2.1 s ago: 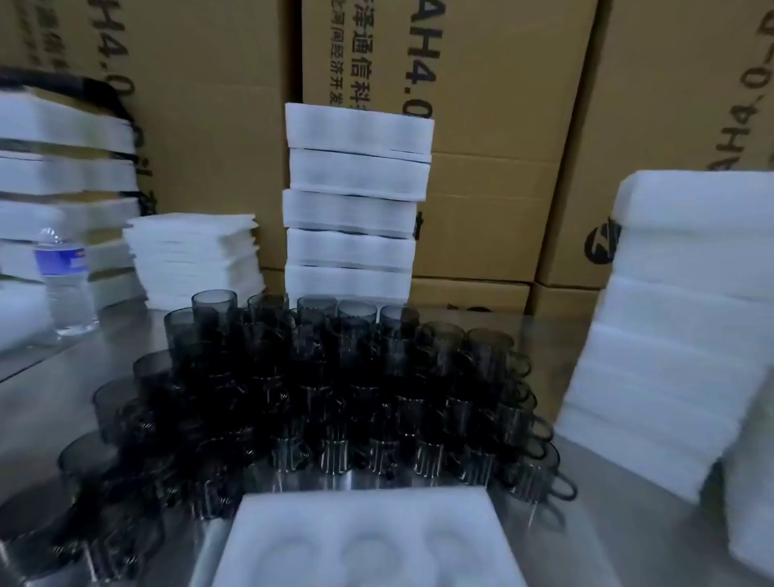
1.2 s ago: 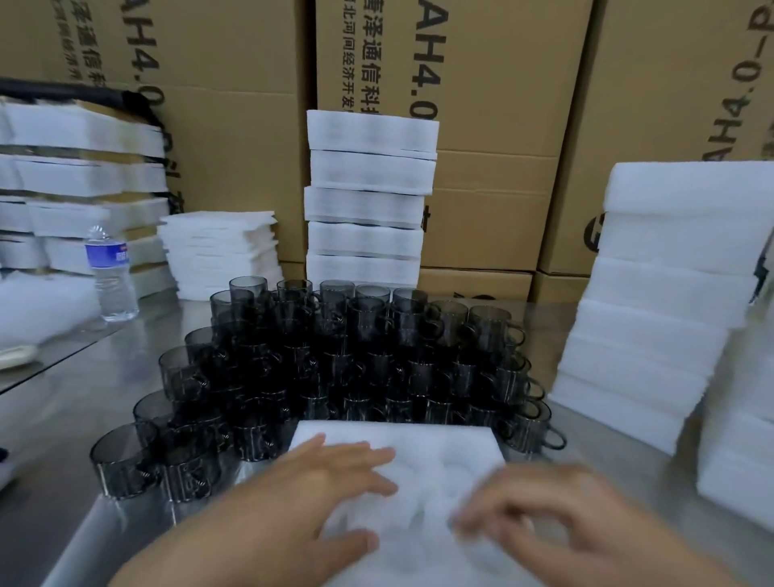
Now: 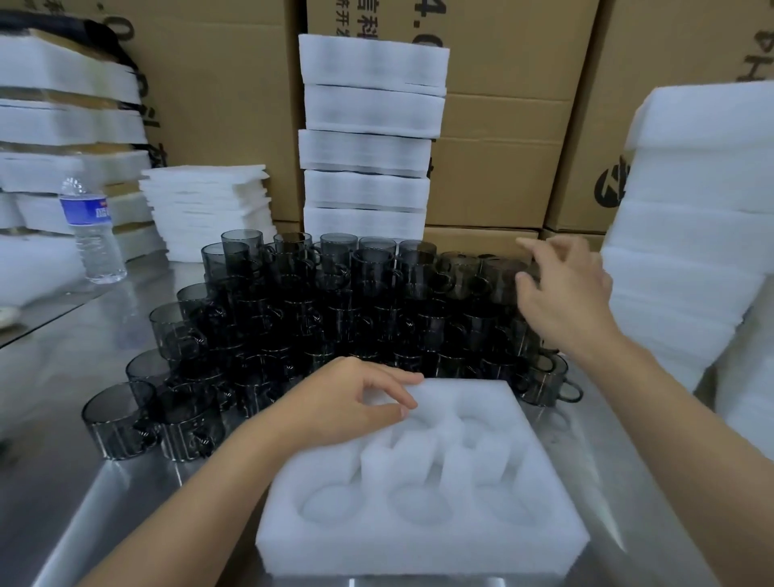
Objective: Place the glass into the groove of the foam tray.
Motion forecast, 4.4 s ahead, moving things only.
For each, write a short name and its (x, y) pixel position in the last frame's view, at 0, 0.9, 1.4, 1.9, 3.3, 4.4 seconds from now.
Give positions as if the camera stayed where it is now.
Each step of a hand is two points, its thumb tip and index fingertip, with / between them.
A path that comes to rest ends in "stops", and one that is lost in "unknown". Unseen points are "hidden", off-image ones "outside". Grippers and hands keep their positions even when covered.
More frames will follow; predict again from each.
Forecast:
smoky glass mug: (505, 280) (407, 323) (408, 343) (411, 345) (408, 346) (352, 387)
left hand: (408, 410)/(423, 412) (383, 339)/(390, 321) (385, 345)/(392, 320) (385, 344)/(403, 321) (391, 362)/(398, 318) (357, 343)/(379, 356)
right hand: (522, 270)/(516, 240) (415, 352)/(415, 349) (405, 381)/(415, 312) (402, 385)/(417, 317) (400, 384)/(420, 320) (413, 382)/(403, 342)

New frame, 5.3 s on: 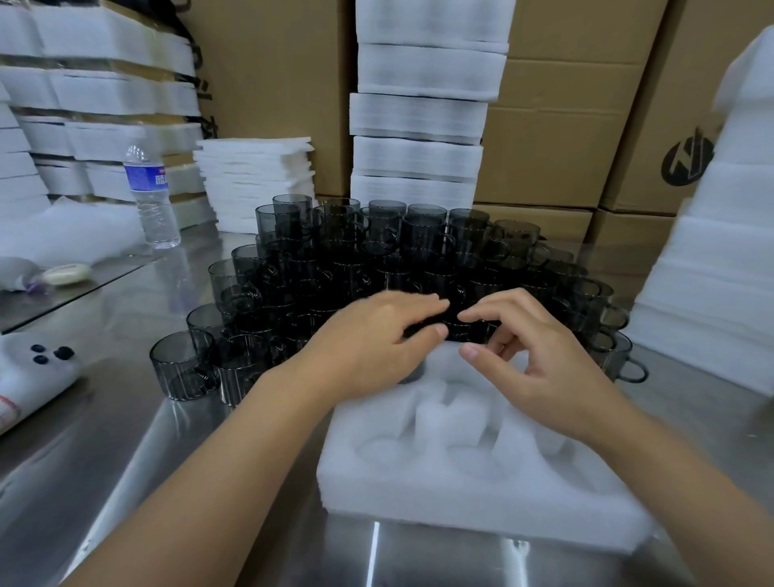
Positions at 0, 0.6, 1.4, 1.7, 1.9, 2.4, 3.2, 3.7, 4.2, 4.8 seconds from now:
smoky glass mug: hidden (308, 348) (308, 348) (308, 348) (308, 348) (319, 346) (416, 280) (476, 330) (486, 310) (488, 308)
left hand: (444, 324)/(451, 294) (473, 368)/(449, 324) (464, 379)/(447, 324) (355, 263)/(371, 275) (294, 291)/(317, 301) (344, 367)/(323, 341) (404, 310)/(416, 295) (435, 356)/(456, 349) (415, 353)/(439, 276) (418, 352)/(470, 280)
right hand: (466, 345)/(450, 318) (457, 352)/(445, 327) (463, 347)/(445, 332) (469, 349)/(447, 338) (464, 348)/(445, 339) (462, 348)/(449, 353) (484, 331)/(463, 315) (502, 310)/(483, 283) (506, 301)/(502, 275) (508, 307)/(491, 285)

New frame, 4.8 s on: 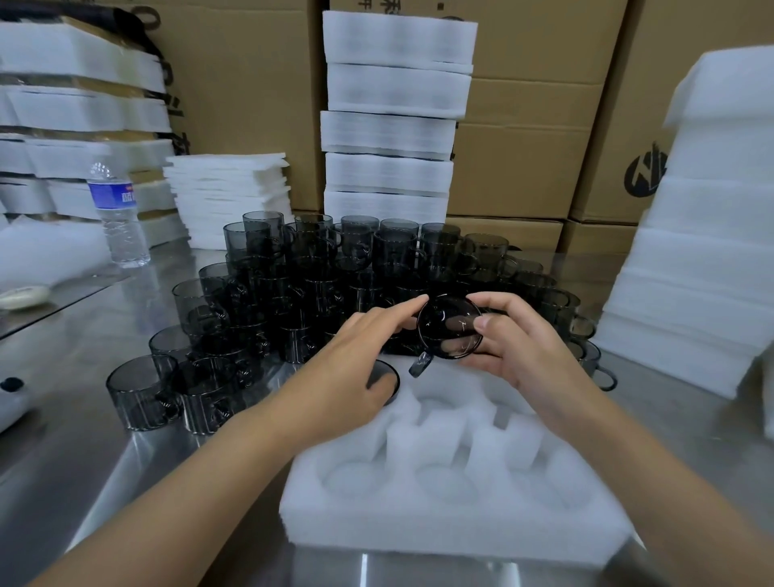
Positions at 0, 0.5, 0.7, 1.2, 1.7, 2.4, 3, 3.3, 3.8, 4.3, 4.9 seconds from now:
smoky glass mug: (450, 327) (456, 325) (454, 327) (459, 333) (460, 355) (447, 369) (447, 374) (447, 374) (446, 377) (445, 377) (440, 386)
left hand: (389, 370)/(436, 297) (386, 369)/(431, 294) (393, 364)/(435, 298) (432, 384)/(439, 306) (439, 393)/(446, 322) (430, 408)/(437, 326) (438, 427)/(444, 331) (441, 415)/(444, 330) (440, 414)/(444, 336) (432, 420)/(436, 346) (418, 398)/(429, 365)
right hand: (476, 322)/(460, 300) (477, 316)/(459, 310) (475, 319)/(458, 313) (479, 322)/(456, 313) (475, 318)/(461, 309) (454, 336)/(436, 337) (456, 326)/(435, 323) (461, 319)/(494, 375) (444, 342)/(430, 343) (428, 366)/(420, 329) (423, 388)/(416, 350)

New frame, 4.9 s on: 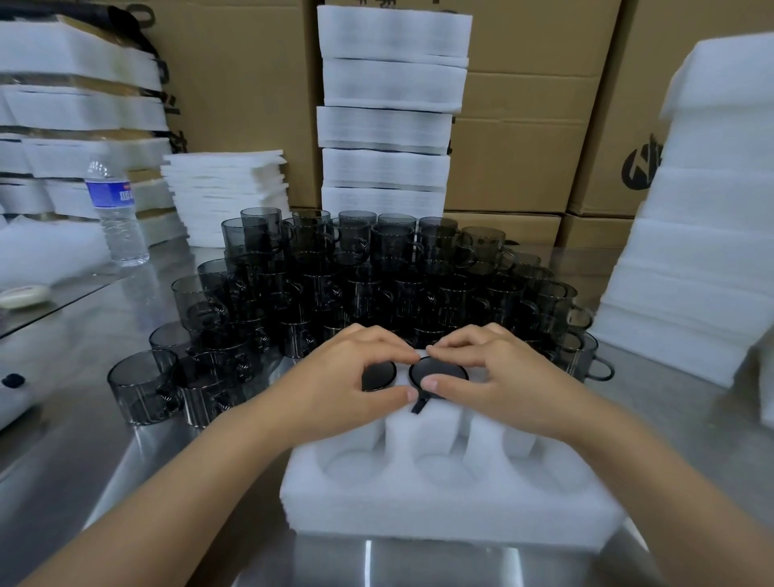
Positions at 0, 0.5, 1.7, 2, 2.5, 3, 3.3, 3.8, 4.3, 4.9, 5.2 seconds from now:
white foam tray with six grooves: (447, 451) (447, 451) (440, 452) (399, 437) stops
smoky glass mug: (438, 375) (436, 376) (399, 370) stops
smoky glass mug: (197, 301) (197, 301) (197, 310) (326, 279) (391, 313) (417, 331) (416, 328) (417, 328) stops
left hand: (417, 389)/(428, 356) (396, 354)/(406, 339) (239, 274)/(232, 269) (345, 284)/(340, 275) (395, 338)/(394, 326) (410, 354)/(412, 309) (420, 385)/(406, 275) (422, 385)/(430, 295) stops
right hand: (421, 379)/(414, 342) (432, 387)/(417, 340) (422, 385)/(411, 347) (391, 377)/(386, 354) (405, 361)/(413, 292) (401, 369)/(410, 303) (404, 366)/(412, 291) (405, 367)/(413, 293) (403, 366)/(416, 288) (404, 369)/(422, 279) (403, 365)/(418, 291)

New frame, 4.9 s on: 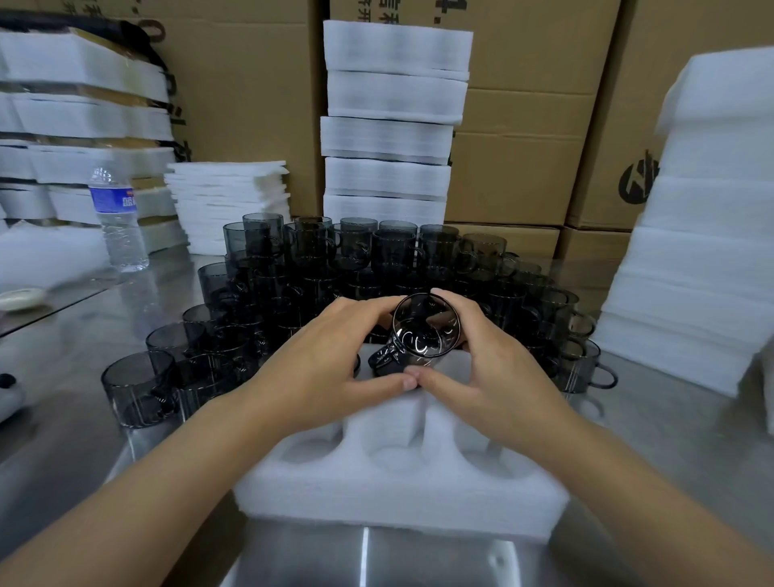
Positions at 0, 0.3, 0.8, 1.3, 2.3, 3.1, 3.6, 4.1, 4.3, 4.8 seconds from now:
smoky glass mug: (424, 328) (425, 328) (475, 333) (491, 357) (470, 386) (464, 387) stops
smoky glass mug: (203, 387) (203, 387) (203, 387) (203, 387) (203, 387) (203, 387) (203, 387) (209, 410) (230, 410) (308, 335)
left hand: (422, 384)/(430, 298) (419, 385)/(430, 298) (409, 383)/(417, 311) (401, 371)/(417, 351) (402, 372)/(423, 357) (311, 313)/(302, 316) (240, 377)/(195, 359) (235, 367)/(244, 369) (267, 359)/(265, 351) (293, 307)/(319, 309)
right hand: (406, 370)/(424, 280) (405, 367)/(420, 293) (454, 363)/(450, 285) (483, 386)/(453, 316) (431, 359)/(416, 332) (423, 394)/(414, 339) stops

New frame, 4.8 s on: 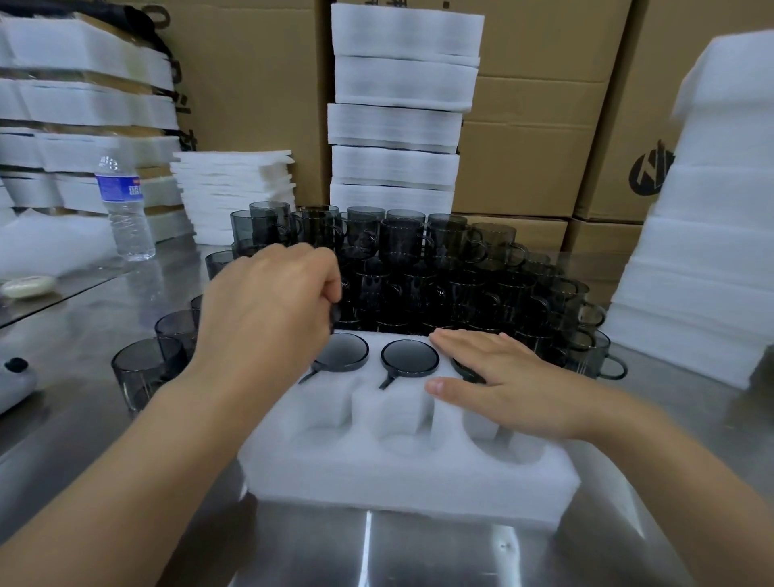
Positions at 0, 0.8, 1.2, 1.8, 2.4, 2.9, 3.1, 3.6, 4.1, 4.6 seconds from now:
smoky glass mug: (322, 317) (430, 341) (432, 331) (432, 332) (431, 332) (433, 332) (434, 333) (438, 329) (453, 303) (430, 318)
left hand: (302, 294)/(329, 295) (437, 354)/(432, 326) (444, 407)/(433, 279) (444, 424)/(447, 308) (450, 424)/(445, 303) (452, 426)/(446, 306) (454, 427)/(448, 305) (450, 417)/(455, 298) (423, 330)/(417, 284) (394, 292)/(378, 280)
right hand: (429, 382)/(420, 326) (448, 300)/(434, 304) (448, 301)/(441, 310) (447, 311)/(440, 312) (455, 305)/(440, 314) (458, 304)/(439, 316) (459, 308)/(441, 316) (456, 304)/(443, 306) (470, 303)/(463, 265) (419, 371)/(444, 300)

